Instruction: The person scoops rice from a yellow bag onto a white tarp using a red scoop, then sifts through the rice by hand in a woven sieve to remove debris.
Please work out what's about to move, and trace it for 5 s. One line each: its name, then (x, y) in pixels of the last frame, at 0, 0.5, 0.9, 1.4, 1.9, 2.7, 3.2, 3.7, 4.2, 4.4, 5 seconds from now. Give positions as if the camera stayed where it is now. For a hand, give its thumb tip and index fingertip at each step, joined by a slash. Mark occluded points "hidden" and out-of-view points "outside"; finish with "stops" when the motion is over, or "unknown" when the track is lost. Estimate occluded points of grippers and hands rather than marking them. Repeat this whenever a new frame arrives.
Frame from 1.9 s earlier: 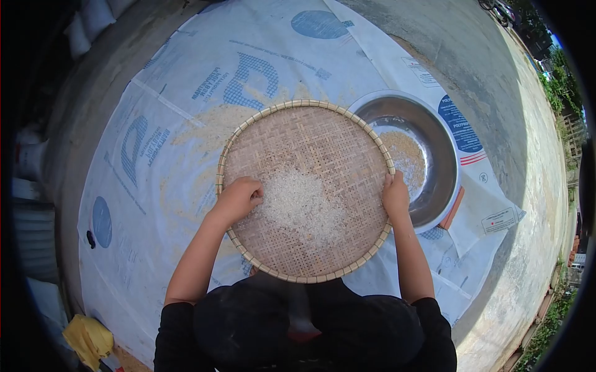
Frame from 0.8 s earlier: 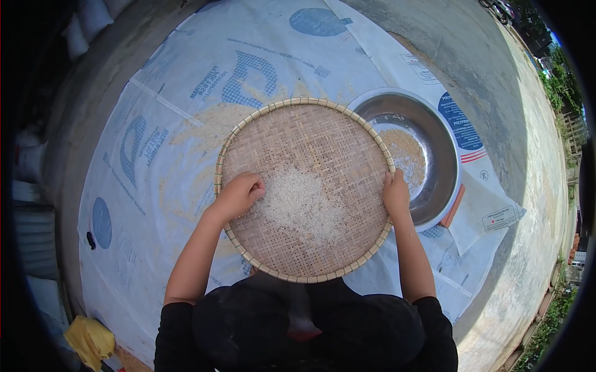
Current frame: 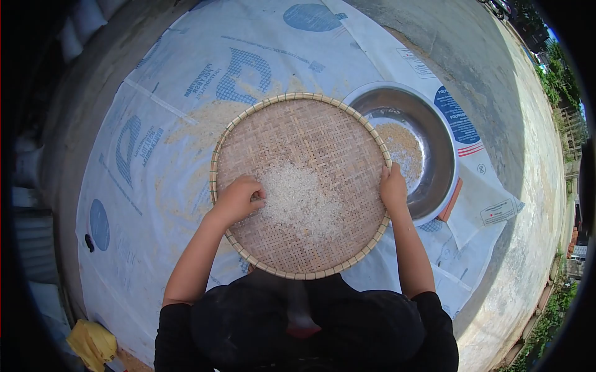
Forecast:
left hand: (260, 203)/(258, 197) (263, 205)/(261, 202) (298, 176)/(302, 171) (263, 193)/(263, 189) (265, 199)/(263, 194) (266, 196)/(265, 193) (267, 199)/(266, 196) (271, 191)/(269, 188) (253, 193)/(258, 182) (251, 210)/(249, 203) (256, 209)/(254, 205)

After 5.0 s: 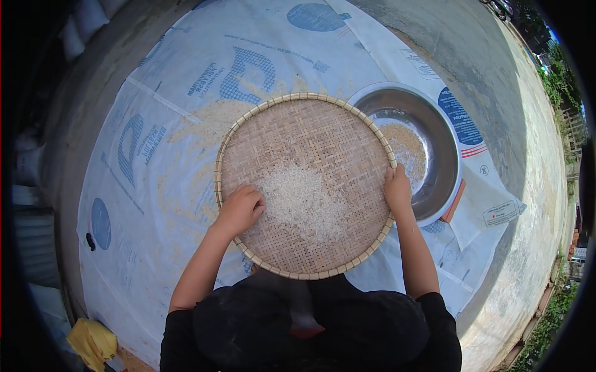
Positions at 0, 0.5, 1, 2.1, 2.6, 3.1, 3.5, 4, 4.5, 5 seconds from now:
round woven bamboo sieve: (306, 186) (306, 186) (307, 186) (282, 188) stops
left hand: (261, 209)/(258, 205) (263, 183)/(258, 179) (226, 181)/(222, 178) (207, 192)/(209, 189) stops
right hand: (389, 169)/(396, 169) (390, 169)/(396, 170) (389, 168)/(394, 171) (367, 166)/(375, 163) (308, 194)/(308, 182) (304, 202)/(306, 198) (306, 199)/(309, 196) (387, 160)/(392, 153) (312, 203)/(315, 198) (316, 201)/(319, 198)

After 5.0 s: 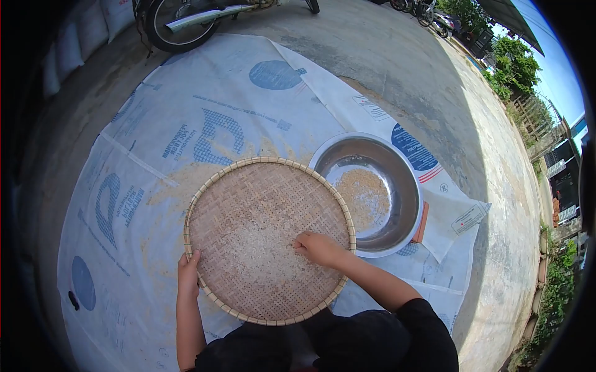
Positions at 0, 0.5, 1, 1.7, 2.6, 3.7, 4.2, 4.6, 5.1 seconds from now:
right hand: (300, 248)/(302, 245) (325, 227)/(325, 217) (307, 246)/(309, 243) (333, 217)/(336, 212) (308, 267)/(309, 266) (335, 223)/(336, 220) (286, 233)/(285, 230) stops

